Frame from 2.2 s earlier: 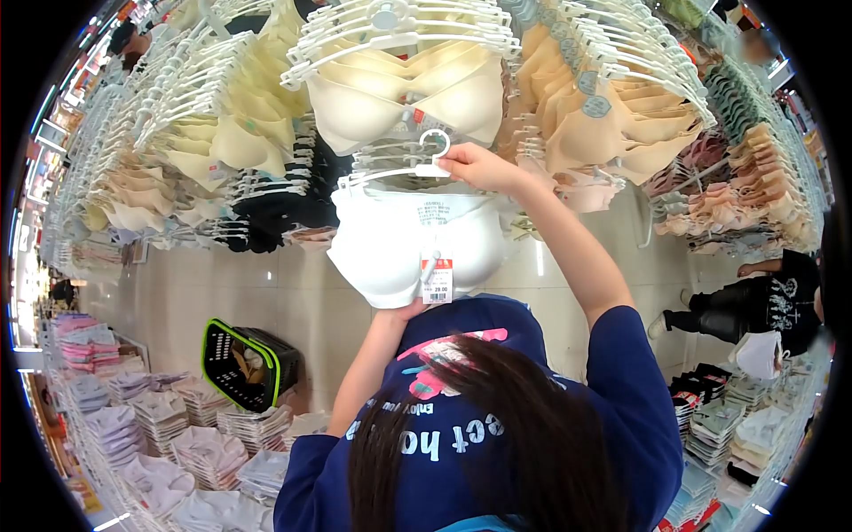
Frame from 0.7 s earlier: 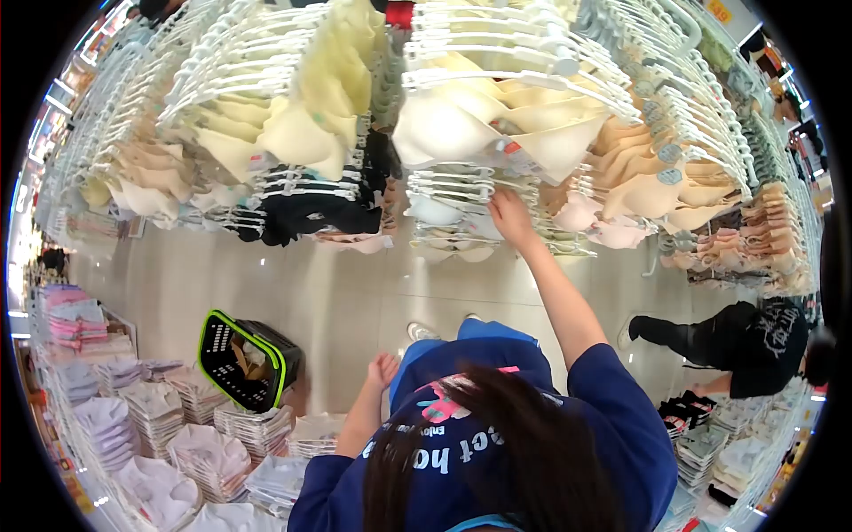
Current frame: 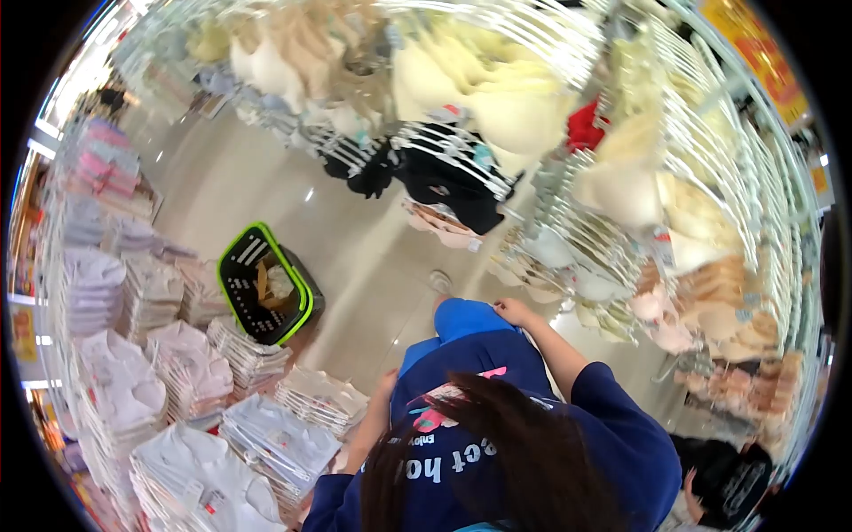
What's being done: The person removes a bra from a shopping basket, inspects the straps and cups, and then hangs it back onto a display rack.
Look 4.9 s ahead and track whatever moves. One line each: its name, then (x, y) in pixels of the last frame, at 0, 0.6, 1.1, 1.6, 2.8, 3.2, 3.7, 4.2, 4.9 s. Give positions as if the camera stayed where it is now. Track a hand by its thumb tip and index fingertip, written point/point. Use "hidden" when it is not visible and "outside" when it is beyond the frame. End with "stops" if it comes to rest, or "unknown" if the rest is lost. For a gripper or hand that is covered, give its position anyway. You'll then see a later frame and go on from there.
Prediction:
cream bra with tags: hidden hidden hidden hidden (287, 279) (287, 279) (304, 300) (282, 280) (221, 250)
left hand: (395, 368)/(399, 371) (347, 320)/(354, 323) (342, 259)/(346, 264) (318, 289)/(322, 295) (277, 309)/(281, 311) (258, 274)/(264, 275) (306, 281)/(308, 284) (266, 280)/(277, 281) (207, 270)/(217, 262)
right hand: (494, 308)/(494, 306) (425, 235)/(427, 235) (433, 227)/(435, 231) (418, 242)/(424, 246) (307, 220)/(309, 216) (335, 224)/(337, 221) (330, 228)/(335, 228) (319, 232)/(323, 233) (314, 239)/(315, 239)

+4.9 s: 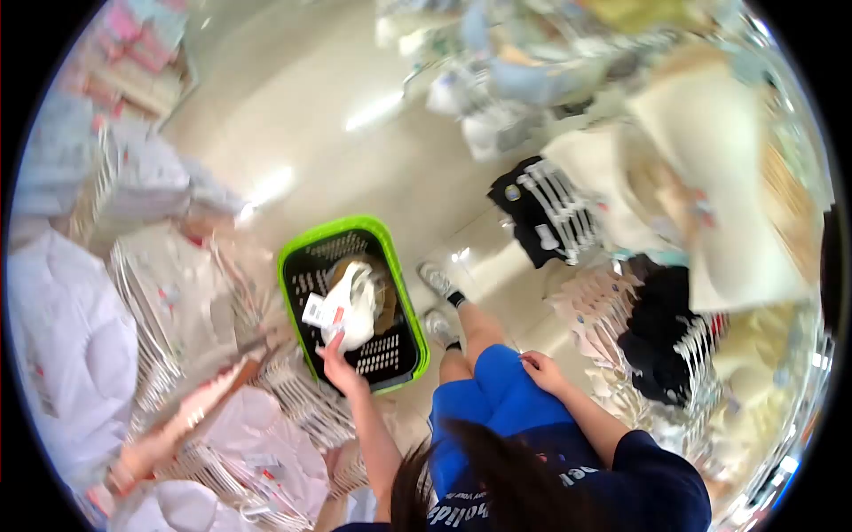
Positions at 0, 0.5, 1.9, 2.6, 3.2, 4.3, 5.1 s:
cream bra with tags: (349, 309) (598, 409) (687, 501) (680, 514) (689, 521) (706, 517) (697, 505)
left hand: (324, 348)/(341, 333) (559, 445)/(566, 424) (700, 481)/(697, 481) (668, 512)/(680, 489) (710, 512)/(693, 515) (750, 473)/(734, 483) (705, 451)/(697, 462)
right hand: (525, 364)/(521, 358) (575, 417)/(576, 399) (674, 519)/(678, 512) (685, 528)/(686, 525) outside/(686, 524) outside outside

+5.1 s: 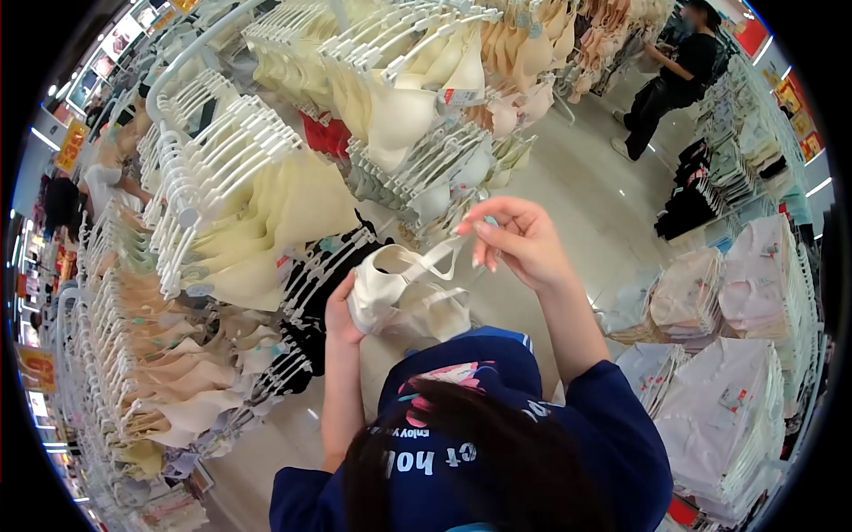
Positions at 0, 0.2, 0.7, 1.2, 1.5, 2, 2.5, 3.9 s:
cream bra with tags: (399, 293) (390, 289) (399, 265) (481, 248) (499, 227) (548, 205) (543, 201) (538, 175)
left hand: (351, 273)/(379, 262) (337, 265)/(363, 251) (328, 244)/(357, 222) (405, 190)/(448, 188) (448, 164)/(484, 164) (488, 155)/(518, 158) (492, 147)/(520, 154) (499, 199)/(510, 209)
right hand: (482, 226)/(467, 217) (489, 218)/(472, 213) (535, 235)/(529, 219) (506, 308)/(487, 269) (542, 301)/(523, 246) (585, 277)/(570, 225) (572, 252)/(553, 252) (562, 153)/(533, 153)

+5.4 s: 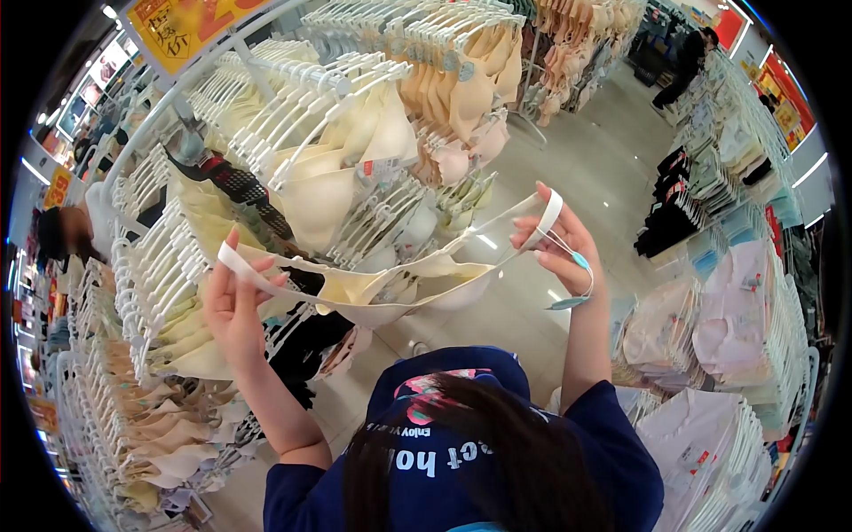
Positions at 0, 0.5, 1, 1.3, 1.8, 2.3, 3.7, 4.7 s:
cream bra with tags: (397, 290) (409, 302) (370, 315) (364, 322) (373, 322) (394, 328) (412, 328) (358, 269)
left hand: (243, 267)/(234, 234) (273, 274)/(268, 260) (326, 243)/(328, 230) (354, 257)/(353, 231) (348, 252)/(328, 214) (356, 232)/(337, 207) (407, 303)/(417, 280) (343, 260)/(343, 243)
right hand: (542, 256)/(538, 190) (556, 243)/(544, 188) (384, 306)/(387, 223) (361, 321)/(362, 248) (369, 310)/(360, 258) (388, 312)/(383, 261) (415, 308)/(406, 263) (349, 261)/(348, 215)

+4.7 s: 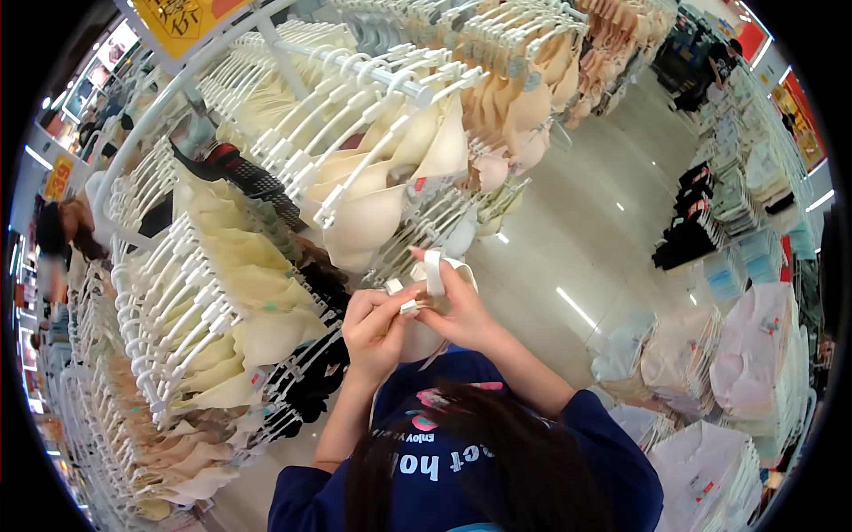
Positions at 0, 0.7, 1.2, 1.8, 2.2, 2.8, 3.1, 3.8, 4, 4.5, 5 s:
cream bra with tags: (423, 322) (421, 269) (409, 266) (408, 267) (464, 268) (553, 293) (562, 308) (590, 285) (595, 282) (586, 292) (580, 293)
left hand: (404, 308)/(407, 291) (387, 237)/(380, 228) (342, 223)/(327, 208) (343, 216)/(333, 204) (420, 255)/(388, 235) (550, 298)/(547, 255) (556, 303)/(552, 289) (579, 235)/(579, 222) (590, 231)/(586, 223) (567, 255)/(589, 235) (562, 259)/(579, 245)
right hand: (412, 310)/(413, 258) (400, 244)/(387, 226) (377, 238)/(367, 231) (383, 242)/(371, 235) (455, 233)/(446, 230) (570, 271)/(564, 268) (575, 290)/(576, 284) (593, 277)/(581, 261) (600, 268)/(588, 261) (596, 265)/(592, 252) (582, 272)/(580, 262)

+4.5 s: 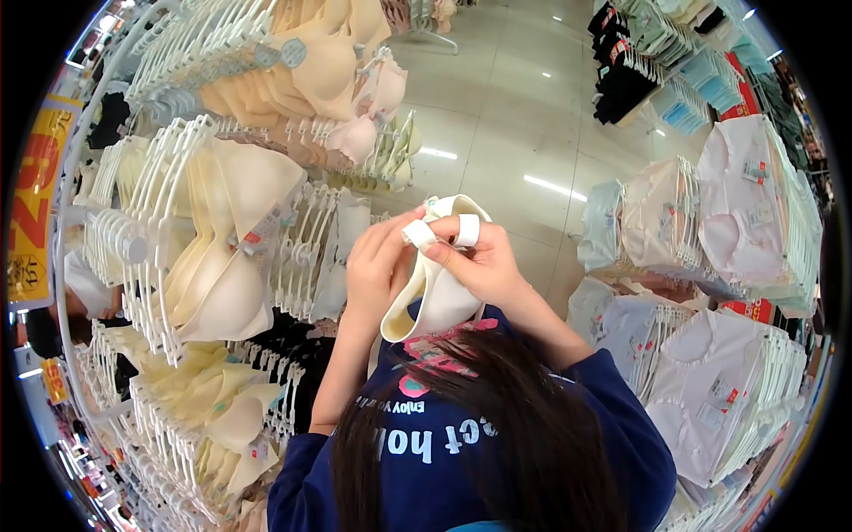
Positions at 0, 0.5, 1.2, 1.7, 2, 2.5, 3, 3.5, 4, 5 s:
cream bra with tags: (437, 286) (425, 295) (356, 331) (278, 370) (266, 376) (256, 351) (258, 339) (260, 341) (266, 351) (272, 342)
empty white plastic hanger: (160, 239) (160, 239) (160, 239) (160, 239) (160, 239) (164, 241) (172, 234) (176, 236) (178, 236) (183, 243)
left hand: (404, 241)/(414, 207) (390, 259)/(396, 236) (323, 307)/(315, 292) (252, 365)/(239, 361) (232, 371)/(217, 366) (176, 365)/(155, 359) (177, 347)/(152, 341) (188, 344)/(160, 332) (189, 357)/(176, 348) (188, 347)/(184, 340)
right hand: (428, 252)/(418, 236) (413, 272)/(406, 259) (336, 304)/(330, 278) (268, 356)/(249, 351) (248, 360)/(242, 360) (216, 345)/(212, 340) (220, 332)/(216, 325) (223, 330)/(218, 324) (228, 340)/(224, 329) (224, 339)/(222, 328)

